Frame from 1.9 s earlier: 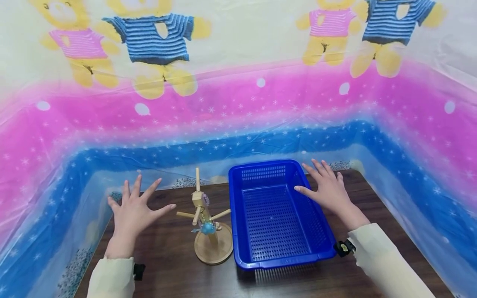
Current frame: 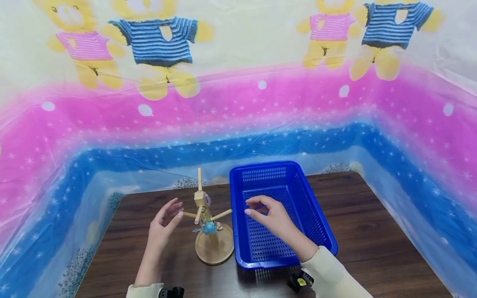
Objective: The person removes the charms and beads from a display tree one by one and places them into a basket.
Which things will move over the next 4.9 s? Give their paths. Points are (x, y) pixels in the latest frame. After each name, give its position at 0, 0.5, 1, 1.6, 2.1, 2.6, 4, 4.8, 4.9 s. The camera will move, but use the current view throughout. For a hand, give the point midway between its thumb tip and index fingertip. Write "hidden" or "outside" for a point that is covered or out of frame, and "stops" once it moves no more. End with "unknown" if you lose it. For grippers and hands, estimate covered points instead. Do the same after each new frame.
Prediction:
blue figure keychain: (209, 227) (209, 227) (209, 227) (208, 226) (208, 226) (208, 224) (203, 229) (202, 236) (202, 236)
right hand: (242, 203) (224, 205) (210, 206) (203, 204) (203, 204) (204, 204) (199, 211) (198, 216) (198, 217)

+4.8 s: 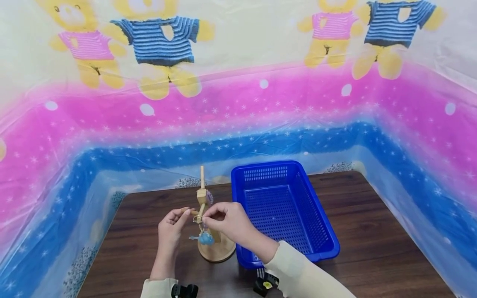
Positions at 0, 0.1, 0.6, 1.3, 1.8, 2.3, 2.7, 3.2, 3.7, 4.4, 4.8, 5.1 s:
blue figure keychain: (204, 235) (204, 236) (205, 240) (225, 231) (241, 224) (249, 223) (250, 223) (252, 219) (258, 222) (258, 233) (257, 231) (258, 227)
right hand: (200, 216) (201, 216) (203, 220) (224, 212) (239, 206) (244, 206) (248, 205) (251, 200) (255, 205) (253, 215) (250, 213) (251, 207)

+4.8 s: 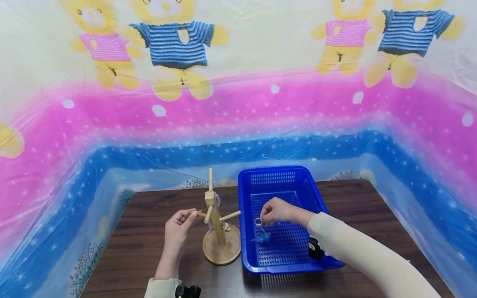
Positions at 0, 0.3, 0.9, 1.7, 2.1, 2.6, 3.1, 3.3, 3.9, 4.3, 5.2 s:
blue figure keychain: (263, 235) (265, 231) (263, 226) (262, 223) (262, 223) (262, 224) (262, 224) (263, 224) (263, 224) (263, 220) (263, 220)
right hand: (256, 217) (257, 210) (259, 202) (262, 203) (262, 207) (261, 207) (261, 207) (262, 207) (261, 205) (259, 201) (252, 203)

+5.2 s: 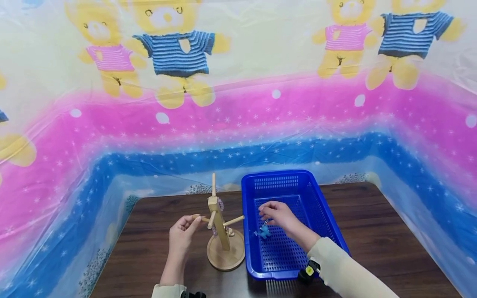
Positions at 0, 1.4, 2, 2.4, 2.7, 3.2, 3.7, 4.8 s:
left hand: (199, 213) (198, 213) (199, 211) (201, 208) (204, 205) (211, 204) (213, 205) (191, 200)
right hand: (255, 207) (238, 216) (236, 224) (234, 230) (229, 235) (219, 240) (215, 242) (215, 241)

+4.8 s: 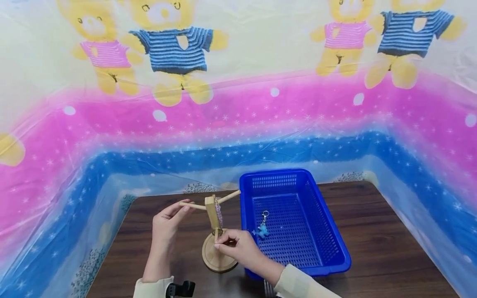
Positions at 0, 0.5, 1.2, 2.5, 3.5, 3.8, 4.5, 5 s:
pink doll keychain: hidden hidden hidden (219, 243) (215, 241) (215, 244) (215, 254) (214, 257)
right hand: (213, 241) (213, 241) (213, 236) (217, 228) (216, 231) (216, 233) (216, 241) (215, 244)

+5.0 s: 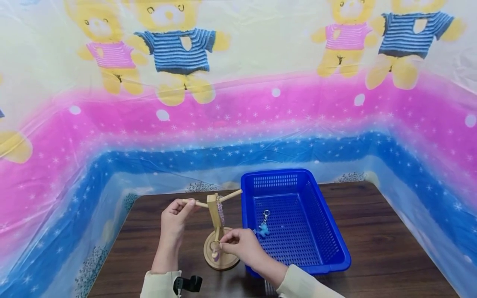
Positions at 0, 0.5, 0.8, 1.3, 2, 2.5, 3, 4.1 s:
pink doll keychain: (215, 253) (217, 257) (221, 257) (235, 244) (252, 221) (263, 221) (272, 230) (276, 225)
right hand: (217, 241) (217, 245) (222, 243) (235, 230) (251, 209) (260, 210) (268, 218) (273, 213)

